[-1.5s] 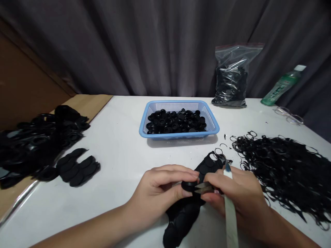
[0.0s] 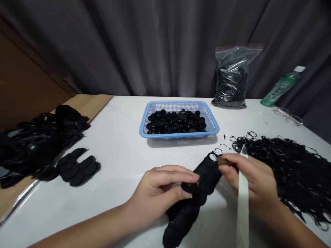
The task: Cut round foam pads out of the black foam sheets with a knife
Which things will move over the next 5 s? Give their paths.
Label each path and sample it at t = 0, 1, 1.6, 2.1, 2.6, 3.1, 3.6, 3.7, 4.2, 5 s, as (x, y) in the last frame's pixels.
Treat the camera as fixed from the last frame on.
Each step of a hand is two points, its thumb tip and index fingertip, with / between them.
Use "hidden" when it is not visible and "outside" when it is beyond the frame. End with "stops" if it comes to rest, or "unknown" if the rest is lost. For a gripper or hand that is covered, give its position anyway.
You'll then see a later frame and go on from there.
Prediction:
white-handled craft knife: (243, 200) (225, 160) (226, 161) (267, 164) (256, 165) (252, 194) (238, 180) (237, 174) (249, 166) (238, 167)
pink thread snips: (226, 163) (224, 143) (223, 144) (228, 148) (235, 150) stops
long black foam sheet: (190, 203) (190, 203) (201, 195) (190, 189) (191, 184) (191, 187) (193, 192) (192, 189) (189, 186) (184, 187)
round black foam pad: hidden hidden hidden hidden hidden hidden (194, 170) (192, 163) (187, 152) hidden
left hand: (192, 192)/(200, 183) (193, 116)/(192, 118) (216, 155)/(211, 161) (196, 156)/(183, 136) (199, 165)/(182, 137) (197, 167)/(191, 143) (198, 165)/(199, 172) (193, 157)/(195, 165) (183, 148)/(190, 155) (186, 135)/(185, 128)
right hand: (221, 165)/(218, 163) (226, 147)/(224, 146) (224, 147)/(222, 138) (239, 136)/(227, 129) (220, 154)/(217, 168) (206, 166)/(205, 173) (208, 153)/(207, 162) (207, 153)/(205, 161) (212, 149)/(210, 160) (217, 148)/(208, 159)

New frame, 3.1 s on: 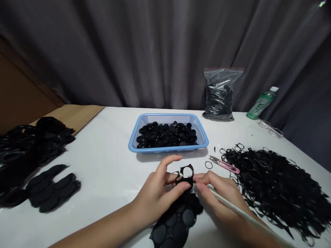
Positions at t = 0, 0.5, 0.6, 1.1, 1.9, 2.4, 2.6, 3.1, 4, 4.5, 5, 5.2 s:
white-handled craft knife: (241, 214) (229, 197) (228, 191) (238, 182) (226, 185) (234, 177) (235, 179) (239, 187) (231, 193) (246, 198) (246, 211) (235, 196)
long black foam sheet: (178, 210) (180, 216) (180, 212) (175, 209) (171, 211) (175, 205) (175, 204) (176, 204) (175, 213) (174, 215) (175, 213) (175, 211)
round black foam pad: hidden (184, 189) (182, 181) (177, 169) hidden hidden hidden hidden hidden hidden hidden hidden
left hand: (188, 185)/(182, 159) (188, 184)/(189, 190) (183, 176)/(185, 183) (173, 166)/(180, 172) (177, 151)/(177, 143) (185, 175)/(177, 148) (185, 177)/(177, 150) (185, 177)/(180, 153) (188, 188)/(190, 188) (178, 184)/(181, 185) (185, 188)/(188, 187) (187, 191)/(187, 186)
right hand: (197, 183)/(196, 192) (199, 169)/(198, 178) (198, 168)/(197, 177) (203, 165)/(202, 177) (206, 165)/(199, 176) (215, 160)/(203, 172) (209, 165)/(204, 176) (196, 176)/(199, 180) (198, 170)/(196, 169) (205, 170)/(199, 168) (204, 181)/(208, 188) (213, 168)/(218, 173)

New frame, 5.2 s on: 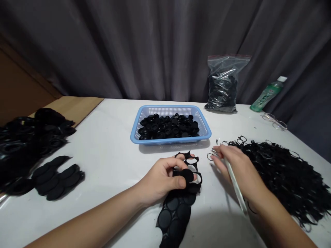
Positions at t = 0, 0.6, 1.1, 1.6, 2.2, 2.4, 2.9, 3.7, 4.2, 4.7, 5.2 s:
white-handled craft knife: (236, 186) (251, 189) (240, 153) (216, 184) (241, 178) (239, 171) (235, 171) (228, 187) (226, 187) (226, 192) (227, 195)
round black foam pad: (187, 176) (189, 173) (202, 138) hidden hidden hidden hidden hidden hidden hidden hidden
left hand: (189, 181)/(189, 177) (194, 180)/(188, 175) (182, 155)/(185, 158) (184, 171)/(183, 163) (189, 164)/(188, 175) (185, 161)/(184, 171) (185, 163)/(185, 173) (178, 162)/(191, 172) (163, 141)/(172, 145) (177, 152)/(173, 137) (178, 154)/(172, 135)
right hand: (214, 159)/(220, 165) (207, 163)/(219, 167) (204, 139)/(215, 144) (191, 171)/(200, 169) (221, 156)/(207, 151) (218, 152)/(205, 164) (199, 163)/(210, 171) (197, 164)/(196, 169) (196, 167)/(200, 175) (195, 171)/(198, 179) (195, 172)/(198, 181)

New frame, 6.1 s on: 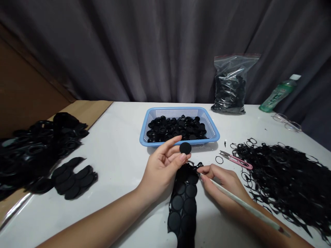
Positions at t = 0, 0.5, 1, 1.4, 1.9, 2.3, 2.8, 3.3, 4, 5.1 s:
white-handled craft knife: (241, 202) (241, 202) (253, 184) (246, 170) (246, 173) (247, 178) (242, 192) (242, 191) (255, 189) (264, 199)
long black foam sheet: (184, 203) (184, 203) (185, 203) (185, 198) (185, 197) (185, 197) (189, 200) (191, 203) (188, 201) (190, 205)
left hand: (187, 153)/(182, 137) (177, 144)/(168, 131) (200, 173)/(198, 168) (193, 162)/(189, 150) (192, 158)/(187, 149) (200, 170)/(188, 150) (199, 178)/(198, 161) (196, 188)/(193, 182) (199, 169)/(191, 159) (195, 165)/(203, 169)
right hand: (204, 177)/(207, 185) (204, 177)/(205, 185) (213, 164)/(222, 176) (213, 160)/(222, 171) (210, 165)/(220, 173) (208, 165)/(219, 174) (209, 166)/(206, 170) (209, 167)/(210, 174) (208, 171)/(203, 164) (209, 171)/(206, 160)

